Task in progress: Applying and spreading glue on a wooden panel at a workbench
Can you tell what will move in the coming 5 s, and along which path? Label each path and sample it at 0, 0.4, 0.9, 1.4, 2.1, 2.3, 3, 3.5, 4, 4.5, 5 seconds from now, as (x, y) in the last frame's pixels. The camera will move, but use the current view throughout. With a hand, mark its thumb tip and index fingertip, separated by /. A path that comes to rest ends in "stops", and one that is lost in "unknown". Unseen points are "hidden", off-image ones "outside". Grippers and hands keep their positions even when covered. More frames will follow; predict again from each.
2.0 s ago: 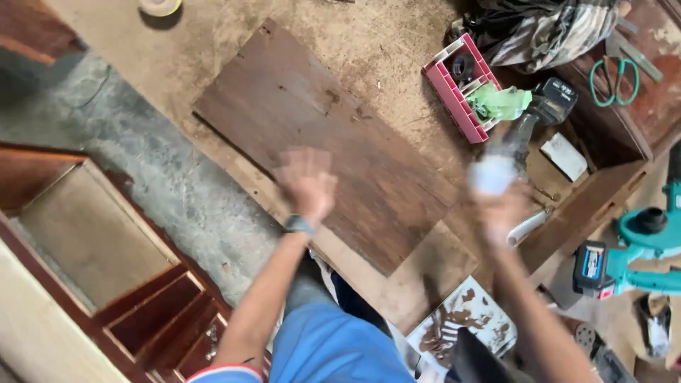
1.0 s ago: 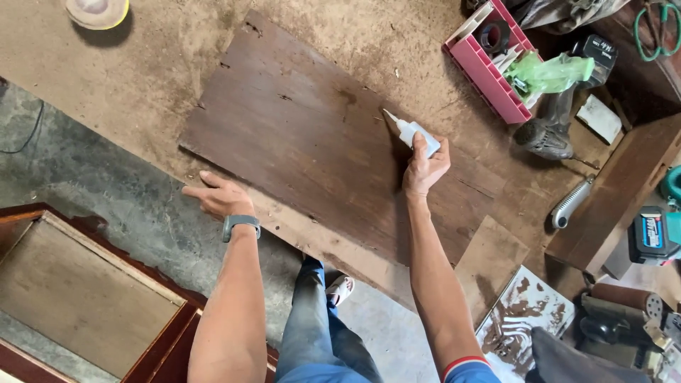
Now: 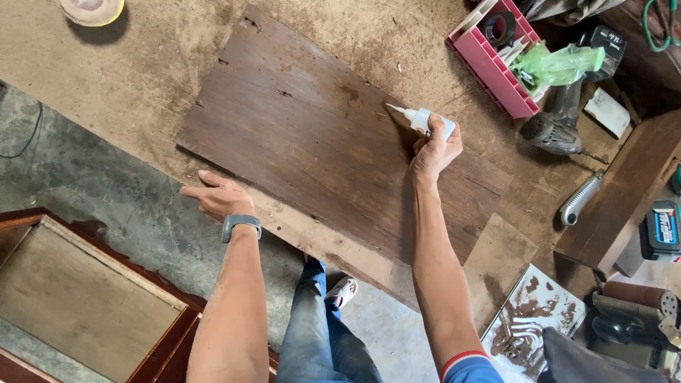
small white glue bottle: (429, 123) (428, 123) (429, 122) (428, 123) (400, 113) (400, 113) (399, 113) (399, 113) (403, 113) (505, 244) (503, 271)
left hand: (204, 174)/(181, 187) (204, 173)/(182, 186) (204, 174)/(181, 187) (204, 173)/(182, 186) (203, 176)/(185, 190) (205, 176)/(185, 190) (206, 175)/(187, 189) (206, 176)/(187, 189) (206, 175)/(188, 189) (199, 178)/(178, 190) (180, 173)/(156, 182)
right hand: (435, 115)/(436, 123) (435, 115)/(436, 122) (434, 115)/(435, 121) (433, 114)/(435, 121) (407, 105)/(408, 112) (405, 106)/(408, 112) (404, 103)/(406, 109) (404, 102)/(406, 110) (407, 107)/(407, 115) (480, 240)/(513, 241) (495, 286)/(530, 282)

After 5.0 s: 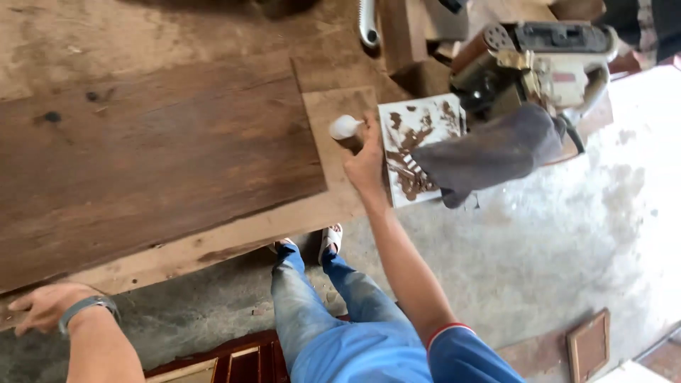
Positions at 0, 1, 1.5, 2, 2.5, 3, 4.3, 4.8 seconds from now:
left hand: (6, 310)/(1, 333) outside/(7, 331) (23, 295)/(22, 319) (12, 302)/(18, 325) outside outside outside unknown
right hand: (349, 146)/(370, 116) (366, 171)/(371, 174) outside outside (127, 170)/(110, 145) (128, 169)/(114, 145) (366, 196)/(395, 187) (399, 180)/(424, 183)

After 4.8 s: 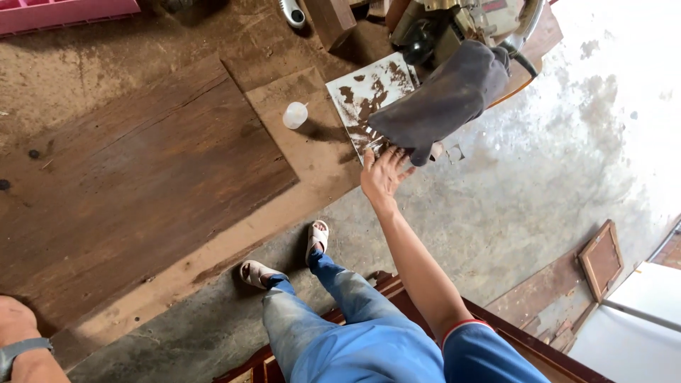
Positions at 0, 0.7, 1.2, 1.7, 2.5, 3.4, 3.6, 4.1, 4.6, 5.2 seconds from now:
right hand: (371, 147)/(397, 143) (386, 143)/(387, 136) (138, 209)/(145, 204) outside (127, 187)/(106, 165) (130, 185)/(110, 162) stops

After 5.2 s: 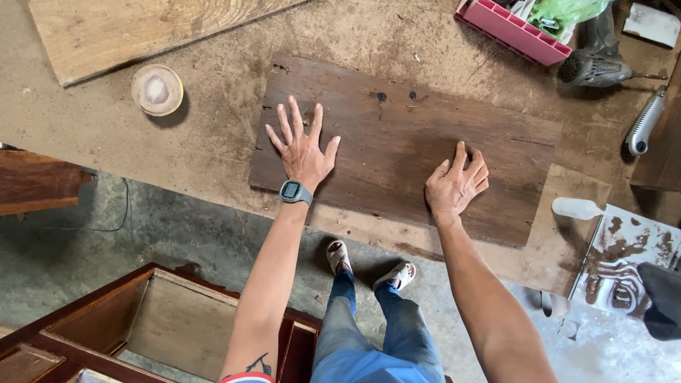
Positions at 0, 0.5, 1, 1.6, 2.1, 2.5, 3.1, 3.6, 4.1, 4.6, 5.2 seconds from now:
left hand: (338, 139)/(322, 107) (344, 145)/(339, 116) (337, 139)/(319, 108) (344, 142)/(340, 108) (332, 146)/(315, 113) (337, 140)/(319, 106) (341, 140)/(336, 108) (342, 141)/(335, 109) (336, 137)/(324, 108) (334, 139)/(327, 112) (335, 142)/(327, 118)

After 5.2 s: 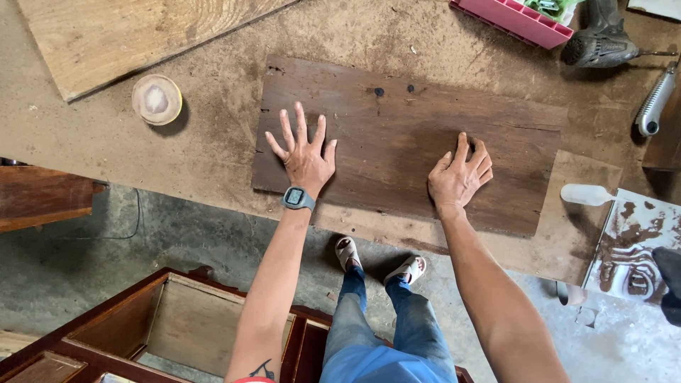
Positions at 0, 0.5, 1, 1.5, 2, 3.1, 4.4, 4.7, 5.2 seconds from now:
small white glue bottle: (584, 194) (584, 194) (584, 194) (584, 194) (584, 194) (584, 194) (373, 136) (362, 127) (360, 121)
left hand: (334, 141)/(324, 117) (336, 204)/(327, 210) (323, 145)/(300, 115) (326, 140)/(320, 113) (330, 141)/(325, 113) (289, 187)/(282, 181) (262, 175)/(242, 164) stops
right hand: (449, 157)/(463, 136) (448, 156)/(463, 135) (448, 157)/(463, 136) (449, 156)/(463, 136) (447, 156)/(463, 136) (447, 157)/(463, 136) (371, 138)/(383, 129) (357, 120)/(365, 119) (355, 111)/(362, 116)

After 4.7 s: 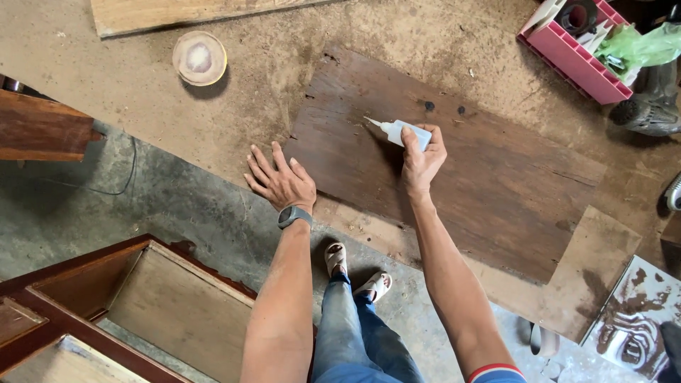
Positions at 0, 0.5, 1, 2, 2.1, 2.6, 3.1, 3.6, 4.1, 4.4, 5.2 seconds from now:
small white glue bottle: (406, 135) (405, 129) (406, 126) (410, 129) (411, 129) (410, 131) (409, 129) (566, 247) (603, 260) stops
right hand: (405, 126)/(413, 128) (406, 117)/(411, 124) (409, 112)/(413, 123) (413, 116)/(417, 128) (414, 117)/(417, 129) (412, 117)/(415, 129) (411, 126)/(414, 129) (547, 241)/(572, 245) (591, 269)/(627, 277) (610, 306)/(651, 312) (571, 280)/(567, 282)

